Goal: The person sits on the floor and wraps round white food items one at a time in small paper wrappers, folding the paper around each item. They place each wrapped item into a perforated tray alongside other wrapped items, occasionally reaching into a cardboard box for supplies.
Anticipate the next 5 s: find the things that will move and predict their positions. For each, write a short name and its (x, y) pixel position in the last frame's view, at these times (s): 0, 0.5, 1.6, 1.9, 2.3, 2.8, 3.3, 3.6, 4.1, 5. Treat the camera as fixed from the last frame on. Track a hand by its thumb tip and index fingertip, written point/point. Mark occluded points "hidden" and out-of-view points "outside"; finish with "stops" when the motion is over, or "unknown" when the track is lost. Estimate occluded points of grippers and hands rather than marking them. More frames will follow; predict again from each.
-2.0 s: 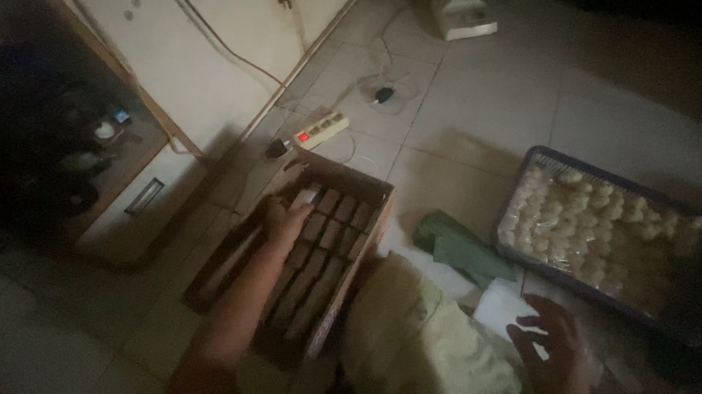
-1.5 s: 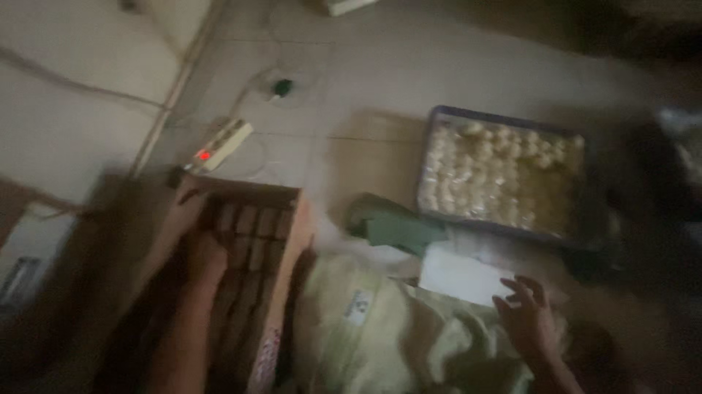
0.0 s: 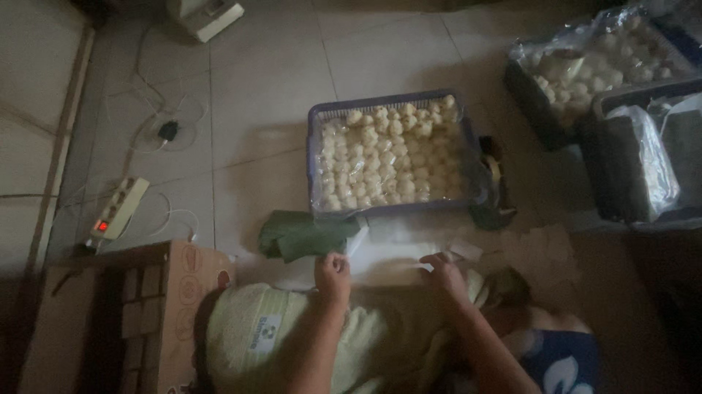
thin translucent plastic wrapper: (360, 243) (367, 270) (367, 132) (368, 158) (392, 257) (372, 298) (361, 259) (366, 275) (388, 270) (416, 263)
round white dough ball: hidden hidden (368, 127) (373, 174) (395, 250) (356, 279) (355, 278) (367, 281) (391, 274) (421, 264)
left hand: (347, 252)/(342, 250) (360, 247)/(363, 249) (373, 144)/(376, 134) (383, 176)/(378, 171) (378, 245)/(382, 247) (337, 266)/(371, 245) (366, 281)/(356, 257) (382, 289)/(380, 259) (378, 266)/(387, 264) (289, 239)/(283, 242)
right hand: (419, 268)/(419, 257) (408, 280)/(407, 268) (394, 273)/(395, 263) (407, 262)/(411, 255) (394, 265)/(404, 237) (373, 307)/(373, 278) (387, 276)/(406, 253) (378, 303)/(389, 267) (391, 291)/(397, 262) (427, 265)/(425, 253)

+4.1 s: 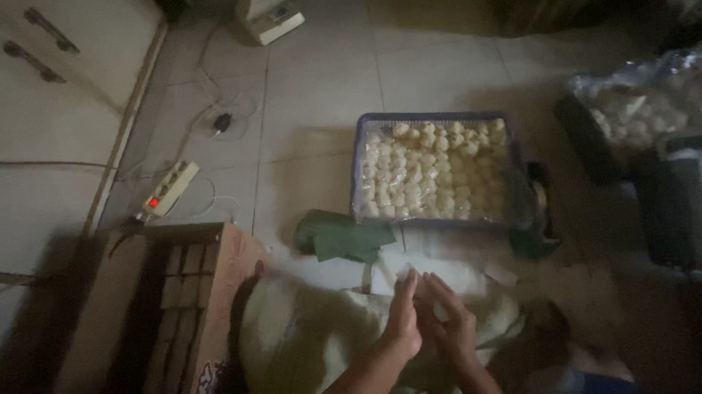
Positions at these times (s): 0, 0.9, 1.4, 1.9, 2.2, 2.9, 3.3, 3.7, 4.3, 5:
thin translucent plastic wrapper: (425, 282) (448, 280) (385, 289) hidden hidden hidden hidden hidden hidden hidden
round white dough ball: (428, 286) (454, 283) (392, 290) hidden hidden hidden hidden hidden hidden hidden
green banana leaf wrapper: (352, 242) (349, 247) (367, 292) (414, 293) (417, 279) (424, 284) (436, 289) (445, 286) (447, 284) (416, 276)
small clear plastic sleeve: hidden hidden hidden hidden hidden hidden hidden (433, 246) (419, 241) (415, 267)
left hand: (412, 277)/(420, 277) (325, 239)/(319, 241) (369, 260)/(391, 268) (394, 278)/(402, 270) (420, 294)/(409, 259) (420, 289)/(411, 267) (418, 265)/(411, 262) (442, 232)/(422, 227) (415, 232)/(413, 230) (403, 278)/(403, 265)
right hand: (424, 303)/(433, 276) (461, 284)/(458, 272) (402, 298)/(401, 279) (421, 311)/(411, 292) (434, 290)/(439, 271) (436, 297)/(443, 278) (441, 283)/(448, 269) (448, 278)/(452, 265) (447, 276)/(453, 262) (430, 281)/(435, 272)

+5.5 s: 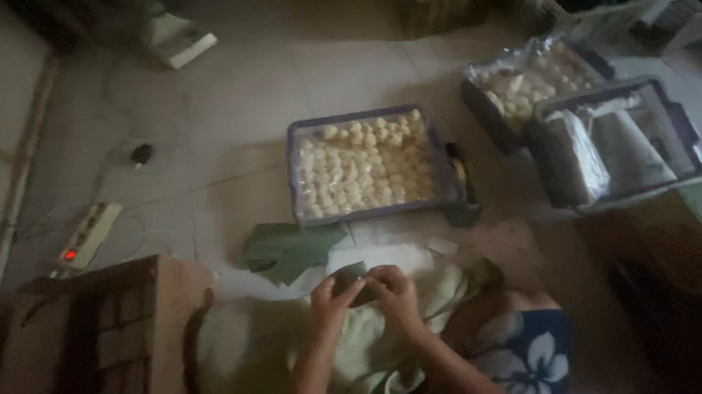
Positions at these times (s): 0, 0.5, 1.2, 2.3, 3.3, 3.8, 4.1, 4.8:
green banana leaf wrapper: (354, 283) (358, 292) (369, 279) (355, 281) (345, 282) (339, 288) (338, 286) (381, 287)
small paper label: hidden hidden hidden hidden (390, 298) (357, 271) (346, 285) hidden
small clear plastic sleeve: (353, 278) (358, 290) (369, 277) (355, 279) (344, 277) (339, 288) (338, 286) (381, 287)
left hand: (358, 282)/(355, 272) (357, 283)/(360, 269) (375, 277)/(367, 258) (360, 274)/(353, 257) (351, 276)/(341, 257) (346, 285)/(330, 256) (342, 275)/(331, 258) (361, 274)/(368, 272)
right hand: (371, 280)/(372, 272) (431, 251)/(437, 235) (435, 247)/(433, 238) (436, 246)/(436, 237) (413, 284)/(400, 281) (370, 272)/(368, 266) (364, 280)/(359, 268) (430, 240)/(438, 217)

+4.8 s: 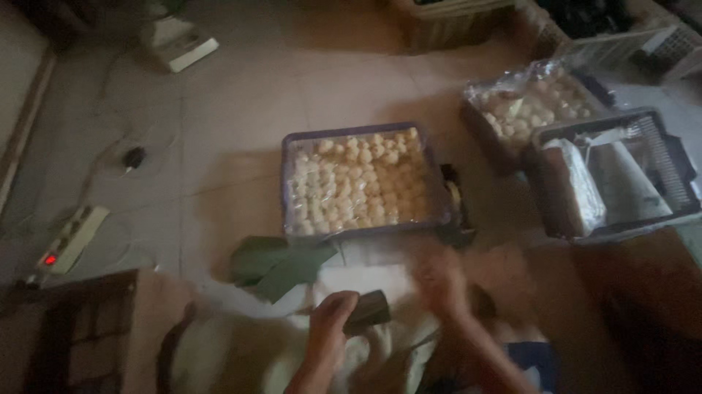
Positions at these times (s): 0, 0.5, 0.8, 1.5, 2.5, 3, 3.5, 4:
green banana leaf wrapper: (367, 311) (385, 296) (386, 289) (356, 289) (91, 347) hidden hidden hidden
open cardboard box: (88, 337) (88, 337) (88, 337) (88, 337) (88, 337) outside (118, 386) outside
small clear plastic sleeve: (367, 311) (385, 296) (386, 289) (356, 289) (91, 347) hidden hidden hidden
left hand: (348, 297)/(355, 295) (370, 289)/(370, 286) (382, 301)/(376, 290) (354, 307)/(344, 296) (107, 344)/(89, 350) (179, 385)/(167, 385) (165, 334)/(159, 334) (143, 319)/(139, 319)
right hand: (419, 266)/(429, 242) (461, 232)/(460, 225) (472, 239)/(474, 240) (372, 297)/(382, 290) (240, 364)/(220, 322) outside outside outside

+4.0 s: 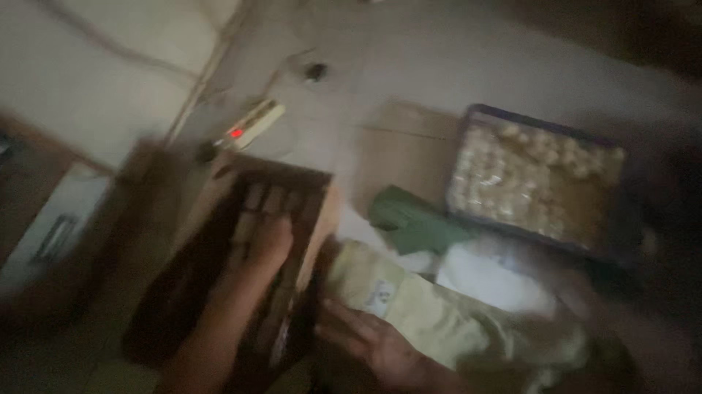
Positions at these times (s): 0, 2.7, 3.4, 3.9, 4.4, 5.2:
open cardboard box: (244, 268) hidden (293, 234) stops
thin translucent plastic wrapper: hidden (492, 137) (478, 295) (510, 308) (508, 277) (501, 304)
round white dough ball: hidden (497, 154) (489, 302) (519, 316) (499, 291) (498, 314)
left hand: (305, 221)/(298, 219) (507, 168)/(501, 164) (470, 291)/(469, 287) (500, 299)/(507, 275) (508, 306)/(502, 274) (501, 308)/(506, 294)

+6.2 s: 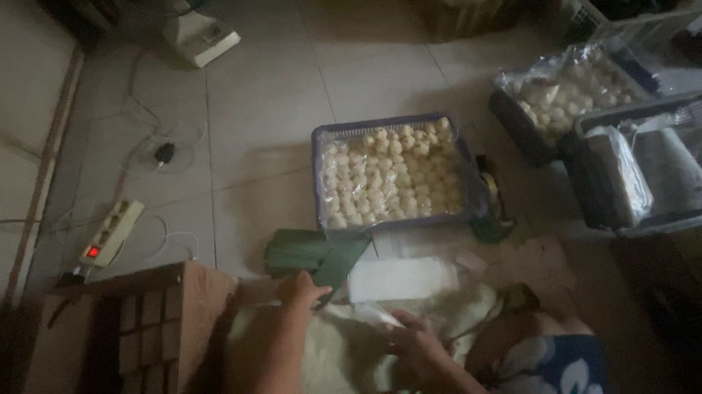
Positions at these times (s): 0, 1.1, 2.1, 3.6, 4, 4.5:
green banana leaf wrapper: (339, 264) (356, 319) (393, 291) (432, 264) (432, 261) (394, 276)
small clear plastic sleeve: hidden hidden hidden (394, 246) (390, 246) (369, 284)
left hand: (327, 283)/(309, 274) (343, 290)/(388, 282) (390, 304)/(393, 274) (394, 241)/(388, 235) (374, 239)/(369, 237) (356, 275)/(363, 271)
right hand: (387, 321)/(378, 314) (386, 313)/(386, 300) (403, 318)/(410, 289) (432, 252)/(436, 247) (432, 251)/(437, 243) (410, 269)/(412, 265)

